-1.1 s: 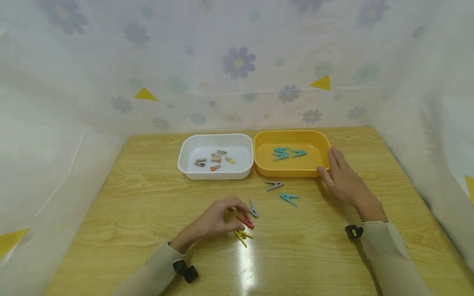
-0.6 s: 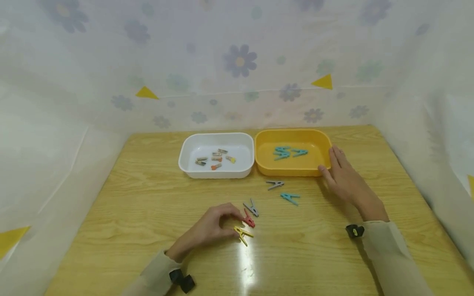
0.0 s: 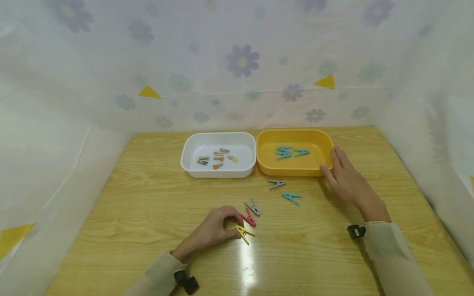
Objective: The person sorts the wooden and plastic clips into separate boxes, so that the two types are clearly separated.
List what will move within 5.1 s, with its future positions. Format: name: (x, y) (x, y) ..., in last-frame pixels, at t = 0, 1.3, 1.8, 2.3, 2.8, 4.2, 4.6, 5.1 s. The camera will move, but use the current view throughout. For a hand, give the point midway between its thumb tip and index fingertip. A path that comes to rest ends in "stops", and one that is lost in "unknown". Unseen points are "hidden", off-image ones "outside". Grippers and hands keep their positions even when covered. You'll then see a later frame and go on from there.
yellow plastic clip: (243, 233) (245, 219) (249, 208) (259, 191) (276, 171) (300, 155) (306, 155) (311, 156)
left hand: (244, 231) (245, 219) (249, 209) (259, 193) (275, 173) (300, 156) (307, 156) (312, 156)

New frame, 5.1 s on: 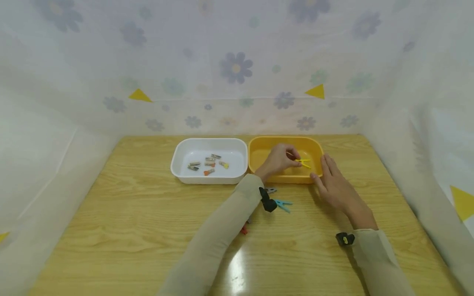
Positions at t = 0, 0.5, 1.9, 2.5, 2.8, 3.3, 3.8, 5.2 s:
left hand: (303, 163) (303, 163) (291, 174) (265, 190) (253, 195) (246, 201) (244, 205) (246, 210)

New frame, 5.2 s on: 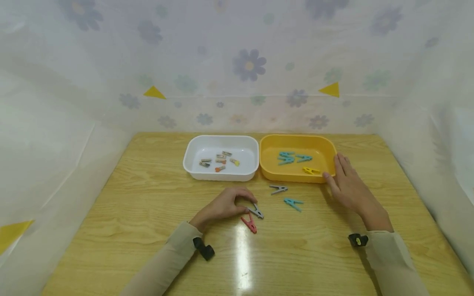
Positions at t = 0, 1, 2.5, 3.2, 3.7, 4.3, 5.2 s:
gray plastic clip: (257, 211) (262, 204) (280, 177) (288, 163) (288, 164) (287, 166) (285, 171)
left hand: (256, 207) (259, 202) (275, 177) (286, 163) (287, 165) stops

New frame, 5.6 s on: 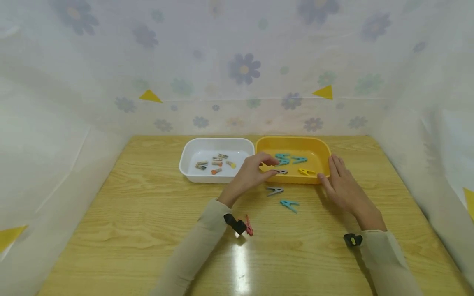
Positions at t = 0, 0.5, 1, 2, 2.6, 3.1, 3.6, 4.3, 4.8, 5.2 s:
red plastic clip: (249, 229) (249, 229) (249, 229) (249, 228) (253, 218) (257, 208) (261, 200) (271, 186) (280, 175) (287, 167)
left hand: (280, 169) (266, 190) (254, 205) (249, 224) (252, 216) (255, 208) (258, 200) (268, 186) (277, 175) (284, 168)

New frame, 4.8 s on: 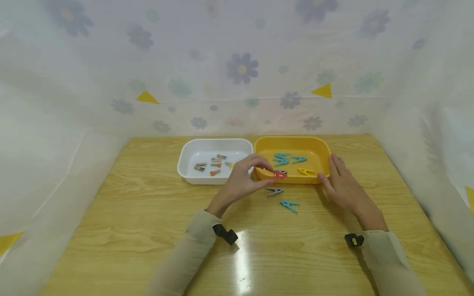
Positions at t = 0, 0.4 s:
red plastic clip: (279, 175) (287, 167)
left hand: (276, 176) (284, 168)

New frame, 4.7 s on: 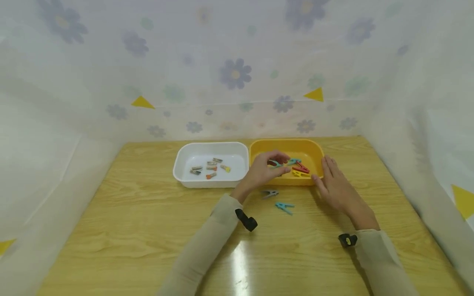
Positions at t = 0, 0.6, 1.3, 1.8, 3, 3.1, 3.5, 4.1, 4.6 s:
blue plastic clip: (284, 207) (284, 207) (284, 207) (283, 206) (284, 174) (284, 168) (284, 161) (283, 156) (281, 172)
left hand: (293, 165) (288, 187) (286, 201) (284, 205) (284, 175) (284, 169) (284, 159) (284, 156) (284, 155)

